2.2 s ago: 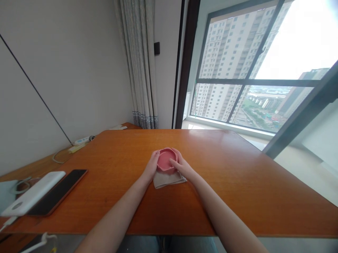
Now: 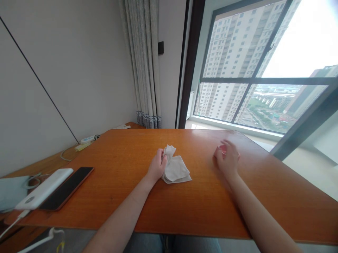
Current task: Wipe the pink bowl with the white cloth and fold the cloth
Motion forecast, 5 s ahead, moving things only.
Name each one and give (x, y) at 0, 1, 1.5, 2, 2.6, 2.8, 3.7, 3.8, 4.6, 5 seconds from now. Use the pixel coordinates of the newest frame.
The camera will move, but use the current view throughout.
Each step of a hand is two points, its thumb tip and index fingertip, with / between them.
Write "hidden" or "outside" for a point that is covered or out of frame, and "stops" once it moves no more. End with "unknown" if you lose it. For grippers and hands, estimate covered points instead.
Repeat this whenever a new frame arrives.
white cloth: (175, 167) (174, 158) (175, 160) (175, 160) (176, 160) (177, 160) (175, 160) (175, 160) (170, 159) (169, 162)
left hand: (167, 156)/(167, 156) (154, 154)/(151, 151) (155, 158)/(154, 152) (168, 168)/(171, 168) (154, 164)/(158, 165) (155, 164)/(158, 167) (156, 162)/(152, 161) (156, 162)/(153, 163) (151, 150)/(151, 147) (177, 168)/(180, 161)
right hand: (219, 151)/(220, 142) (197, 162)/(193, 165) (200, 162)/(194, 163) (197, 159)/(198, 162) (201, 168)/(198, 165) (203, 164)/(199, 163) (185, 163)/(189, 156) (185, 163)/(189, 156) (183, 165)/(186, 157) (177, 166)/(176, 159)

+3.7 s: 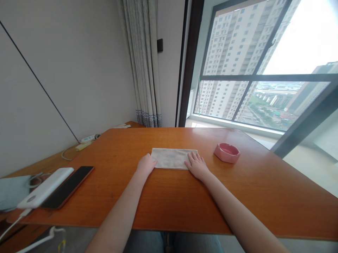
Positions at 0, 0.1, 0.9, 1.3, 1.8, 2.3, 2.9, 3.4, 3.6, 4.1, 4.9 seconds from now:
white cloth: (175, 159) (174, 158) (170, 157) (169, 161) (169, 161) (172, 161) (172, 161) (172, 161) (175, 163) (177, 164) (190, 165)
left hand: (156, 161)/(152, 160) (156, 161)/(153, 162) (151, 149)/(151, 146) (177, 166)/(180, 159) (177, 168)/(181, 160) (181, 167)/(181, 159) (183, 169)/(183, 158) (184, 167)/(182, 157) (172, 158)/(168, 150) (173, 160)/(168, 153) (178, 164)/(176, 157)
right hand: (185, 162)/(189, 154) (185, 162)/(189, 154) (183, 163)/(185, 155) (177, 164)/(176, 157) (183, 161)/(180, 149) (185, 161)/(181, 150) (186, 162)/(185, 153) (187, 162)/(184, 154) (189, 156)/(185, 154) (184, 163)/(184, 162) (203, 166)/(194, 161)

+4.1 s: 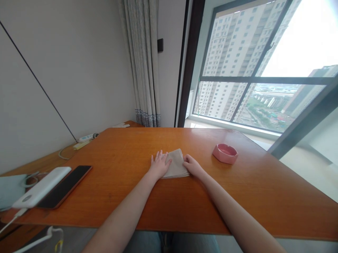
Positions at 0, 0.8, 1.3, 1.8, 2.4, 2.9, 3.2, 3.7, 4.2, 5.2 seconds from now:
pink bowl: (225, 153) (225, 153) (225, 153) (225, 153) (225, 153) (225, 153) (225, 153) (225, 153) (223, 153) (168, 149)
white cloth: (175, 164) (188, 166) (238, 177) (245, 179) stops
left hand: (172, 161)/(167, 153) (176, 165)/(174, 157) (176, 167)/(173, 159) (170, 164)/(174, 160) (170, 167)/(174, 165) (170, 168)/(174, 165) (170, 168)/(174, 165) (172, 167)/(174, 166) (174, 167)/(174, 166) (171, 160)/(168, 155)
right hand: (182, 163)/(183, 162) (201, 166)/(192, 162) (248, 174)/(243, 170) (168, 164)/(160, 157) (170, 164)/(164, 161) (170, 164)/(164, 161) (169, 164)/(164, 161) (173, 163)/(170, 155) (221, 157)/(227, 154) (182, 163)/(186, 151)

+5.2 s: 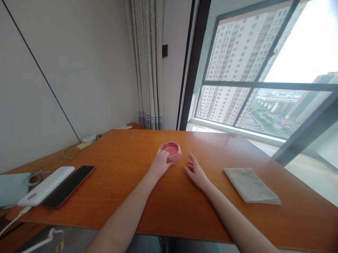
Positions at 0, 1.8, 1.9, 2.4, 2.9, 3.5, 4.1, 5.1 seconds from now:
pink bowl: (171, 152) (107, 157) stops
white cloth: (250, 186) (247, 184) (246, 184) (184, 175) (116, 179) (97, 184) stops
left hand: (174, 163)/(171, 158) (128, 156)/(127, 148) (128, 156)/(128, 150) (155, 170)/(158, 167) (113, 171)/(112, 171) (147, 170)/(148, 165) (177, 167)/(181, 166) (179, 168)/(182, 168)
right hand: (185, 167)/(188, 154) (249, 176)/(253, 175) (247, 176)/(251, 176) (191, 166)/(187, 160) (170, 167)/(168, 164) (172, 165)/(170, 159) (176, 165)/(171, 160) (178, 165)/(174, 162)

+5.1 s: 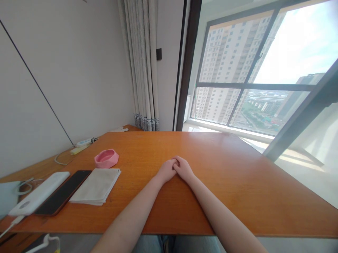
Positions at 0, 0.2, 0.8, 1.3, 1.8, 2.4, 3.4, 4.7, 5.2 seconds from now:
pink bowl: (106, 159) (106, 159) (106, 159) (107, 157) (143, 150) (173, 160) (172, 162) (169, 164) (172, 152)
white cloth: (97, 186) (97, 186) (97, 186) (97, 186) (97, 186) (97, 186) (100, 186) (170, 160) (175, 157)
left hand: (176, 168)/(179, 168) (176, 169)/(179, 168) (125, 148)/(124, 144) (117, 159)/(113, 157) (146, 157)/(145, 158) (175, 170)/(174, 169) (97, 179)/(90, 181) (166, 157)/(164, 154) (167, 154)/(165, 152)
right hand: (175, 165)/(171, 162) (175, 165)/(171, 163) (176, 163)/(172, 162) (176, 164)/(171, 163) (177, 159)/(174, 156) (177, 159)/(175, 153) (177, 159)/(175, 153) (177, 162)/(173, 158) (171, 165)/(170, 163)

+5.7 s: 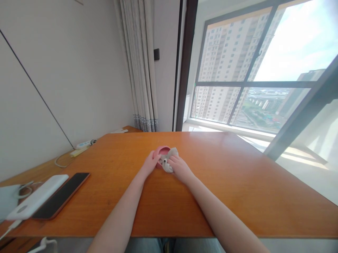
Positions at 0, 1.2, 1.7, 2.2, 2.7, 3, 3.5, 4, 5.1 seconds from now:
white cloth: (169, 160) (173, 160) (170, 162) (168, 162) (169, 161) (174, 161) (171, 162) (170, 163) (168, 168)
left hand: (162, 155)/(160, 157) (166, 158)/(160, 147) (162, 155)/(159, 148) (160, 154)/(159, 148) (161, 156)/(158, 146) (168, 158)/(158, 146) (165, 158)/(159, 145) (163, 158)/(158, 143) (162, 162)/(164, 147)
right hand: (168, 168)/(167, 167) (166, 167)/(166, 165) (165, 170)/(165, 166) (168, 170)/(166, 167) (168, 170)/(164, 166) (170, 169)/(165, 163) (167, 164)/(167, 166) (167, 166)/(164, 163) (164, 166)/(161, 163)

